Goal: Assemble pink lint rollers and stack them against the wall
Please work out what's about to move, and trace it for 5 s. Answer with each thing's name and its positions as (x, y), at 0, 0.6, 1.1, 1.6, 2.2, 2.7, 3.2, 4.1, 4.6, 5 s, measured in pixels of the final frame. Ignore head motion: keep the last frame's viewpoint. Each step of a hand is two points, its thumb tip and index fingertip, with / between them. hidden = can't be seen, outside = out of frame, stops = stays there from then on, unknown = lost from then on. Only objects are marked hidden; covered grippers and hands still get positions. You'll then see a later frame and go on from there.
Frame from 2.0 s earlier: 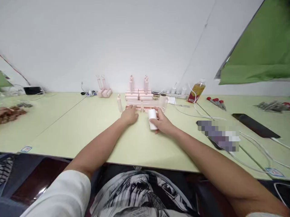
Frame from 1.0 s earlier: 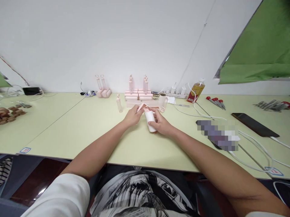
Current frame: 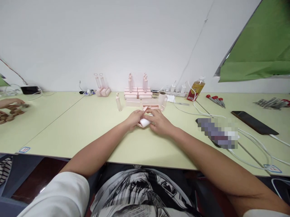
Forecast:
white adhesive roll: (145, 122) (152, 119) (152, 116) (154, 118) (153, 123) (151, 120) (151, 120) (148, 120) stops
pink roller housing: (142, 118) (148, 114) (147, 112) (150, 114) (148, 124) (147, 125) (147, 125) (144, 124) stops
left hand: (146, 112)/(146, 114) (149, 110)/(151, 112) (147, 110)/(148, 108) (151, 113)/(150, 104) (149, 114)/(152, 111) (147, 111)/(145, 115) (148, 110)/(144, 115) (142, 107)/(147, 116) (141, 106)/(144, 116) (141, 105)/(143, 114)
right hand: (151, 124)/(141, 119) (155, 109)/(160, 99) (157, 105)/(148, 107) (159, 104)/(145, 109) (151, 109)/(146, 113) (147, 122)/(145, 109) (147, 124)/(145, 108) (146, 127)/(144, 108) stops

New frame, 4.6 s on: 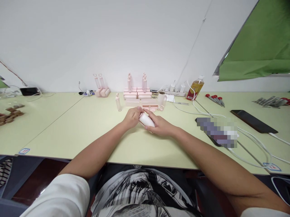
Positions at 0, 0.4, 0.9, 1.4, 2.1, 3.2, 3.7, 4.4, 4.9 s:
white adhesive roll: (147, 121) (147, 120) (151, 115) (151, 116) (152, 116) (152, 116) (152, 117) (152, 117) hidden
pink roller housing: (144, 124) (144, 123) (149, 121) (149, 122) stops
clear roller handle: (118, 104) (118, 104) (118, 104) (118, 104) (118, 104) (118, 104) (119, 102) (145, 115) (146, 114)
pink loop handle cap: (117, 95) (117, 95) (117, 95) (117, 95) (118, 97) (106, 96) hidden hidden (137, 114)
left hand: (140, 106)/(144, 116) (140, 105)/(143, 114) (124, 98)/(114, 88) (123, 99)/(113, 89) (120, 98)/(112, 88) (110, 99)/(109, 92) (121, 106)/(119, 107) (148, 123)/(143, 124) (142, 102)/(138, 109)
right hand: (145, 128)/(143, 109) (145, 126)/(144, 109) (149, 119)/(150, 108) (150, 120)/(151, 110) (151, 120)/(151, 111) (150, 120)/(151, 111) (151, 121)/(152, 111) (146, 117)/(145, 114) (152, 114)/(155, 111)

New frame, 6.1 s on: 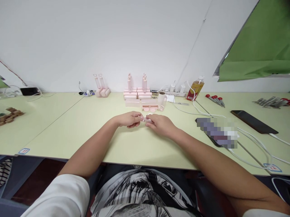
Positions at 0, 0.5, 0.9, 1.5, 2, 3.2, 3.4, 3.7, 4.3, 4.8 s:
white adhesive roll: hidden (151, 117) (151, 116) (152, 117) (154, 118) (156, 110) (157, 110) (155, 111) (155, 115) (153, 124)
pink roller housing: (151, 122) (151, 122) (151, 122) (151, 122) (154, 125) (152, 112) (153, 112) (151, 115) (151, 114) (153, 121)
clear roller handle: (143, 119) (144, 120) (145, 121) (145, 116) (147, 120) (144, 115) (145, 114) (143, 111) (141, 112) (144, 119)
left hand: (146, 119)/(140, 122) (147, 121)/(143, 124) (148, 122)/(144, 124) (143, 118)/(141, 119) (146, 125)/(147, 121) (144, 120)/(141, 116) (143, 120)/(142, 116) (144, 114)/(142, 116) (143, 115)/(144, 115) (146, 121)/(145, 122)
right hand: (147, 124)/(148, 122) (147, 124)/(151, 123) (147, 126)/(150, 125) (149, 115)/(151, 115) (151, 122)/(152, 114) (154, 111)/(153, 106) (155, 110)/(154, 105) (153, 114)/(154, 106) (156, 120)/(149, 110) (150, 119)/(147, 116)

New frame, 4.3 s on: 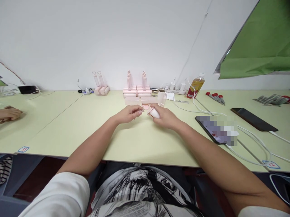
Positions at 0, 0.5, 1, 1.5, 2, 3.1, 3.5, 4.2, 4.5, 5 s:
white adhesive roll: (155, 113) (153, 122) hidden hidden hidden hidden hidden (144, 132) (144, 128) (153, 114)
pink roller housing: (151, 112) (152, 119) hidden hidden hidden hidden hidden (150, 132) (148, 137) (152, 124)
clear roller handle: (140, 110) (143, 117) (142, 124) hidden hidden hidden (144, 120) (142, 115) (142, 115) (141, 111)
left hand: (142, 113)/(144, 113) (145, 119)/(145, 120) (145, 127)/(140, 129) (144, 129)/(137, 129) (144, 130)/(139, 130) (144, 130)/(138, 130) (142, 124)/(140, 125) (146, 119)/(143, 117) (145, 117)/(142, 117) (144, 114)/(141, 116)
right hand: (155, 118)/(149, 108) (150, 117)/(147, 114) (146, 125)/(144, 126) (147, 124)/(149, 129) (147, 125)/(149, 130) (147, 125)/(150, 130) (146, 121)/(143, 120) (152, 110)/(150, 104) (138, 129)/(142, 114) (154, 120)/(153, 112)

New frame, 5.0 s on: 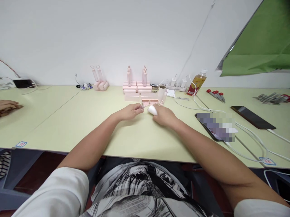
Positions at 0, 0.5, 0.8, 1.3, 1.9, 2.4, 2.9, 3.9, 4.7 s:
white adhesive roll: (153, 110) (162, 105) (161, 105) (161, 106) (156, 108) (155, 109) (158, 105) (152, 85) (145, 97)
pink roller housing: (152, 120) (156, 107) (156, 107) (155, 108) (151, 112) (150, 112) (153, 108) (151, 92) (148, 102)
clear roller handle: (141, 107) (147, 110) (148, 110) (148, 110) (146, 113) (145, 114) (146, 110) (146, 102) (153, 111)
pink loop handle cap: hidden hidden hidden hidden hidden hidden hidden (141, 117) (162, 125)
left hand: (144, 110)/(141, 112) (150, 114)/(150, 112) (150, 114)/(151, 114) (150, 113)/(147, 118) (149, 116)/(143, 119) (148, 116)/(143, 120) (149, 112)/(143, 117) (150, 109)/(149, 109) (130, 100)/(128, 93)
right hand: (154, 117)/(153, 109) (157, 103)/(155, 104) (156, 105)/(154, 104) (156, 105)/(152, 102) (152, 109)/(152, 105) (150, 110)/(151, 104) (153, 105)/(155, 102) (169, 91)/(156, 97) (148, 111)/(149, 111)

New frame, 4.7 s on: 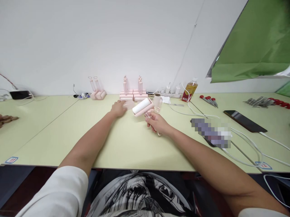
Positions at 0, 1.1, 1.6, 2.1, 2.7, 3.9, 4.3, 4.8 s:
pink roller housing: (144, 110) (150, 109) (127, 105) (130, 89) (135, 89) stops
clear roller handle: (149, 119) (151, 115) (125, 93) (124, 77) (135, 78) stops
pink loop handle cap: (158, 133) (155, 119) (124, 85) (120, 68) (135, 69) stops
translucent roller cover: (128, 105) (145, 109) (123, 103) (127, 88) hidden (135, 92) stops
white adhesive roll: (157, 99) (157, 99) (157, 99) (157, 99) (157, 99) (156, 99) (154, 88) (135, 110)
left hand: (127, 108)/(125, 101) (140, 119)/(146, 108) (124, 107)/(121, 99) (129, 92)/(124, 88) (138, 93)/(134, 88) (144, 128)/(145, 123) (142, 121)/(142, 117) (141, 114)/(136, 108)
right hand: (144, 119)/(146, 119) (150, 110)/(144, 116) (142, 119)/(140, 121) (141, 122)/(139, 122) (139, 124)/(137, 124) (155, 97)/(156, 97) (158, 86)/(157, 89) (148, 115)/(145, 110)

